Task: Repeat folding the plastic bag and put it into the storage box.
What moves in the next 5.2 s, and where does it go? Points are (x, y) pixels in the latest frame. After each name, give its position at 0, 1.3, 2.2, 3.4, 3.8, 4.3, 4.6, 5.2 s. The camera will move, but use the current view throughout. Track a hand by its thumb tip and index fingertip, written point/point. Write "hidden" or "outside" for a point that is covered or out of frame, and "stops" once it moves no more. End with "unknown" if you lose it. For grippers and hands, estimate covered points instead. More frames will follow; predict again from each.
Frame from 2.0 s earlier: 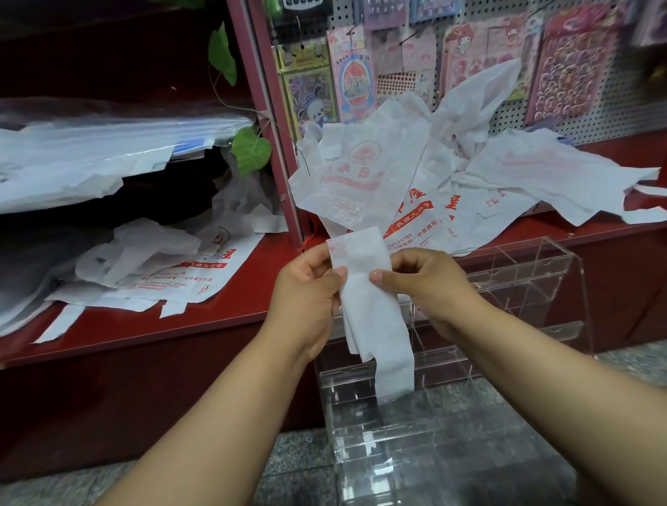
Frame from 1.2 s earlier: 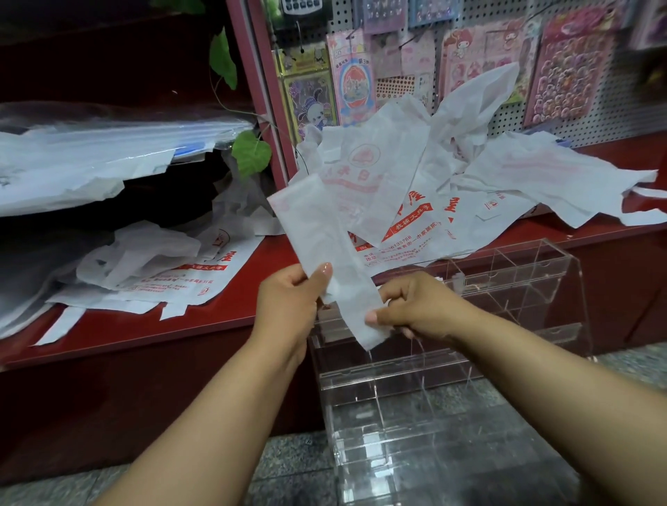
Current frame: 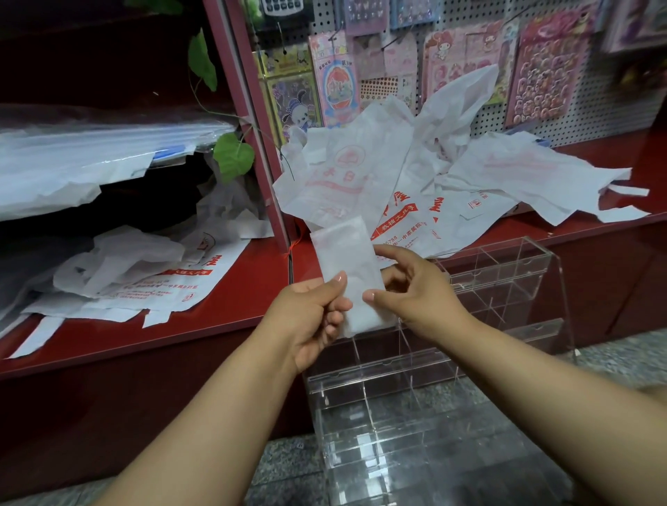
folded white plastic bag: (352, 275) (405, 261) (419, 284) (413, 279) stops
white plastic bag with red print: (177, 281) (177, 281) (177, 281) (182, 278) (290, 323) (332, 316) (341, 309) (346, 280)
left hand: (348, 274)/(345, 289) (393, 239)/(395, 242) (404, 267)/(394, 289) (212, 271)/(209, 288) (312, 245)/(316, 250) (236, 274)/(227, 275) (248, 273)/(258, 288) (242, 260)/(255, 267)
right hand: (362, 292)/(368, 248) (413, 238)/(414, 233) (441, 270)/(441, 283) (336, 284)/(343, 284) (310, 298)/(316, 301) (377, 270)/(373, 275) (385, 270)/(385, 282) (415, 245)/(409, 264)

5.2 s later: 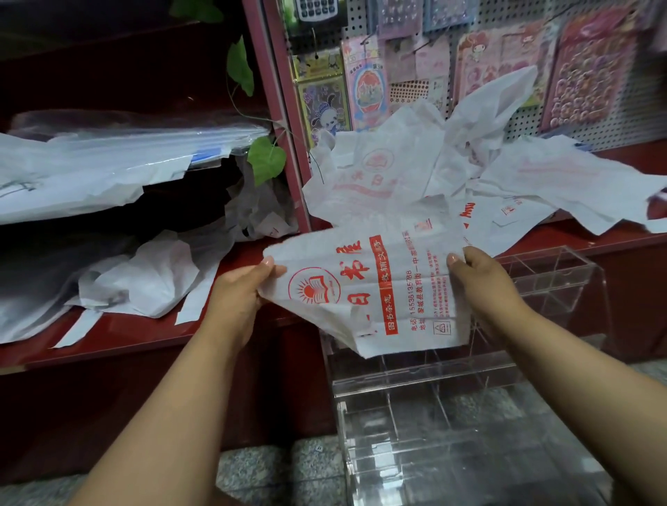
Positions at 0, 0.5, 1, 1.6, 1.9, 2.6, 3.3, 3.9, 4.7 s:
white plastic bag with red print: (375, 285) (367, 293) (360, 280) (366, 276) (365, 278) (361, 271) (359, 269) (356, 275) (387, 334)
left hand: (273, 262)/(286, 269) (280, 278)/(282, 259) (272, 271)/(275, 258) (268, 243)/(264, 250) (274, 258)/(253, 239) (256, 260)/(242, 260) (280, 286)/(282, 268) (278, 278)/(278, 275) (388, 308)/(393, 318)
right hand: (448, 252)/(440, 271) (452, 245)/(441, 244) (441, 250)/(440, 231) (450, 230)/(459, 221) (445, 250)/(457, 237) (446, 255)/(439, 250) (437, 268)/(432, 247) (439, 253)/(441, 248) (409, 227)/(420, 214)

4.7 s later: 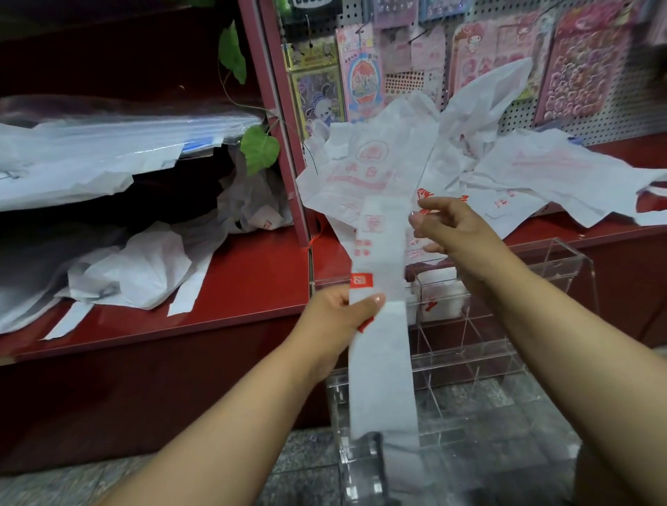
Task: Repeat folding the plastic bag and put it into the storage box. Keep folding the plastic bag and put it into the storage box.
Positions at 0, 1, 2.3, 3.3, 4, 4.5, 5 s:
white plastic bag with red print: (379, 323) (337, 291) (365, 292) (374, 307) (377, 309) (355, 280) (351, 264)
left hand: (380, 299)/(386, 308) (313, 238)/(315, 233) (349, 261)/(357, 267) (352, 246)/(354, 270) (359, 271)/(363, 243) (352, 270)/(354, 265) (346, 267)/(356, 274)
right hand: (402, 217)/(413, 205) (357, 298)/(380, 317) (370, 285)/(383, 289) (379, 253)/(379, 255) (376, 269)/(388, 274) (366, 290)/(373, 276) (382, 310)/(361, 302)

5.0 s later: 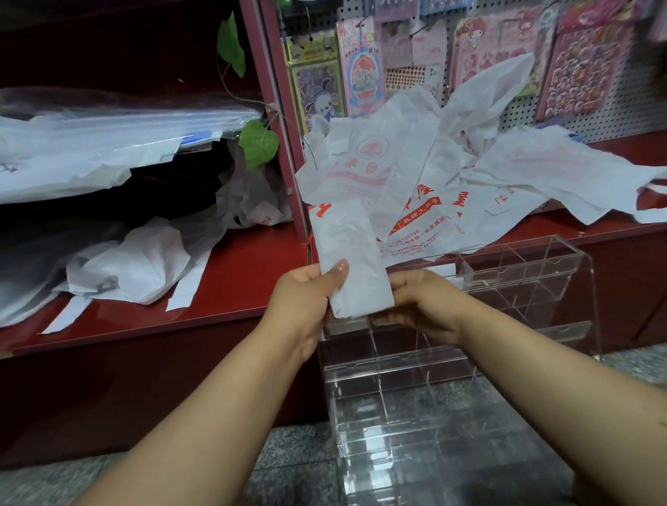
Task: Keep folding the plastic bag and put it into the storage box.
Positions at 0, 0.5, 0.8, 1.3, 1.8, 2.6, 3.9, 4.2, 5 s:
white plastic bag with red print: (350, 260) (365, 267) (361, 273) (370, 245) (390, 263) (436, 245) (435, 268) hidden hidden
left hand: (345, 263)/(355, 269) (352, 267)/(346, 272) (355, 274)/(338, 291) (362, 268)/(372, 270) (379, 266)/(360, 254) (428, 231)/(424, 237) (415, 236)/(424, 264) (345, 239)/(351, 265) (147, 256)/(156, 271)
right hand: (381, 306)/(360, 298) (375, 279)/(374, 245) (375, 290)/(376, 233) (384, 267)/(388, 273) (397, 251)/(415, 267) (449, 231)/(450, 231) (440, 250)/(450, 264) (363, 265)/(369, 275) (287, 276)/(299, 271)

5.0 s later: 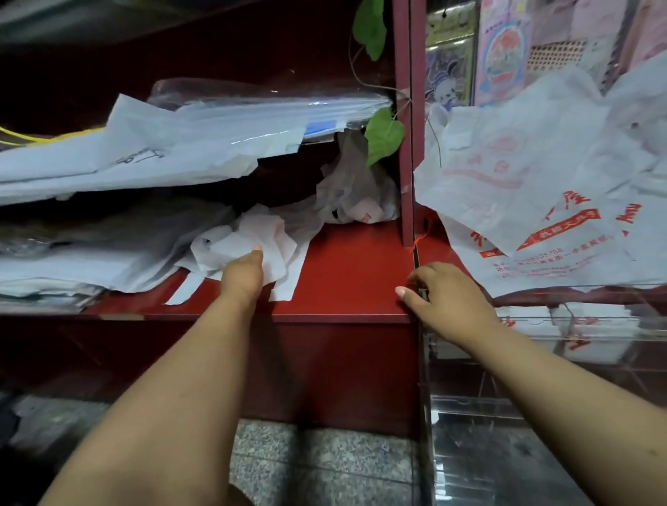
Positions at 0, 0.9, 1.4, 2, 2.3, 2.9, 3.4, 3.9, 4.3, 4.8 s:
crumpled white plastic bag with red print: (245, 246) (505, 311) (512, 273) (475, 343) (473, 376) (527, 366) (565, 338) (459, 335) (449, 307) (448, 294)
left hand: (258, 245)/(262, 260) (429, 203)/(478, 230) (444, 225)/(420, 210) (403, 178)/(417, 199) (421, 177)/(454, 202) (457, 196)/(452, 223) (499, 352)/(478, 334) (379, 289)/(375, 305) (374, 252)/(376, 266) (361, 249)/(356, 288)
right hand: (398, 285)/(408, 280) (519, 239)/(527, 263) (658, 187)/(608, 201) (619, 225)/(602, 247) (665, 188)/(658, 204) (581, 181)/(577, 201) (636, 178)/(629, 177) outside outside/(600, 268) (528, 260)/(525, 253)

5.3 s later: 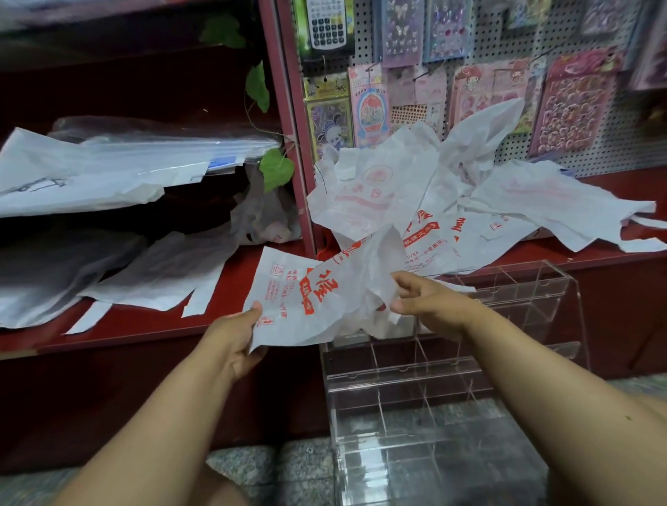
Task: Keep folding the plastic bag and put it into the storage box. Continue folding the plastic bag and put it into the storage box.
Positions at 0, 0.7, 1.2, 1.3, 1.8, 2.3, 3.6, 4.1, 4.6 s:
crumpled white plastic bag with red print: (325, 294) (347, 300) (336, 329) (333, 328) (328, 329) (340, 343) (361, 310) (362, 323) (354, 315)
left hand: (265, 305)/(273, 311) (238, 298)/(243, 308) (253, 333)/(257, 337) (251, 332)/(257, 335) (239, 325)/(246, 330) (272, 323)/(278, 330) (272, 295)/(272, 294) (268, 277)/(268, 285) (278, 314)/(264, 278)
right hand: (385, 310)/(371, 285) (453, 303)/(449, 304) (403, 325)/(400, 325) (404, 306)/(395, 315) (471, 253)/(476, 247) (394, 342)/(393, 333) (448, 269)/(448, 265) (450, 258)/(452, 263) (422, 299)/(441, 271)

